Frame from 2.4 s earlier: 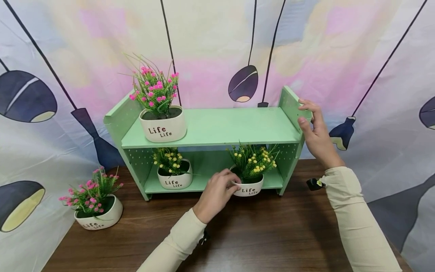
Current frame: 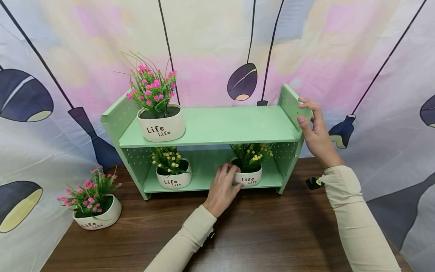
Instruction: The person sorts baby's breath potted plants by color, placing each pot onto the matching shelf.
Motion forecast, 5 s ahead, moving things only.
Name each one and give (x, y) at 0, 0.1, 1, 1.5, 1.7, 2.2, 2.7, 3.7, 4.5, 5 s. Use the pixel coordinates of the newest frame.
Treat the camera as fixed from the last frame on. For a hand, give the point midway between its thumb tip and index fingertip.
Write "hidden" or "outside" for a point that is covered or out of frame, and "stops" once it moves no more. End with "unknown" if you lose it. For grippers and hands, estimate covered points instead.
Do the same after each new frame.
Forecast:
white pot with pink flowers: (94, 202) (94, 202) (94, 202) (94, 202) (94, 202) (94, 202) (94, 202) (94, 203) (97, 209) (100, 211)
left hand: (236, 179) (236, 179) (222, 189) (183, 202) (158, 208) (98, 216) (69, 221) (75, 219) (81, 229) (91, 229)

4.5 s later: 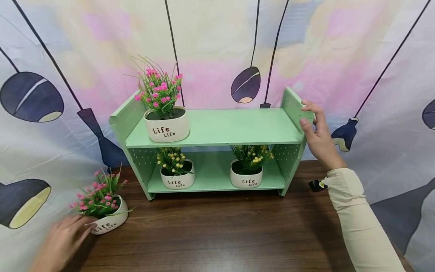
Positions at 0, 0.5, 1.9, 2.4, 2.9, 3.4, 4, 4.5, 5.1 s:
white pot with pink flowers: (104, 206) (107, 209) (152, 216) (169, 218) (185, 207) (198, 180) (217, 161) (229, 146) (242, 120)
left hand: (88, 226) (97, 227) (134, 236) (150, 234) (163, 224) (176, 193) (197, 178) (209, 164) (225, 134)

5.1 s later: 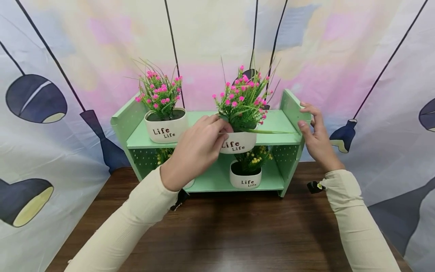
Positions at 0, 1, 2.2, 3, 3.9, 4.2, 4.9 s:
white pot with pink flowers: (240, 121) (252, 113) stops
left hand: (224, 135) (240, 123) (244, 121) stops

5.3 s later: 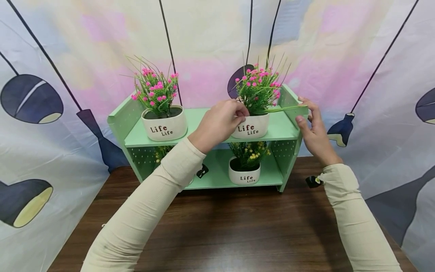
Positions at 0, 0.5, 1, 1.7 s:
left hand: (242, 118) (242, 117) (222, 115) (185, 169)

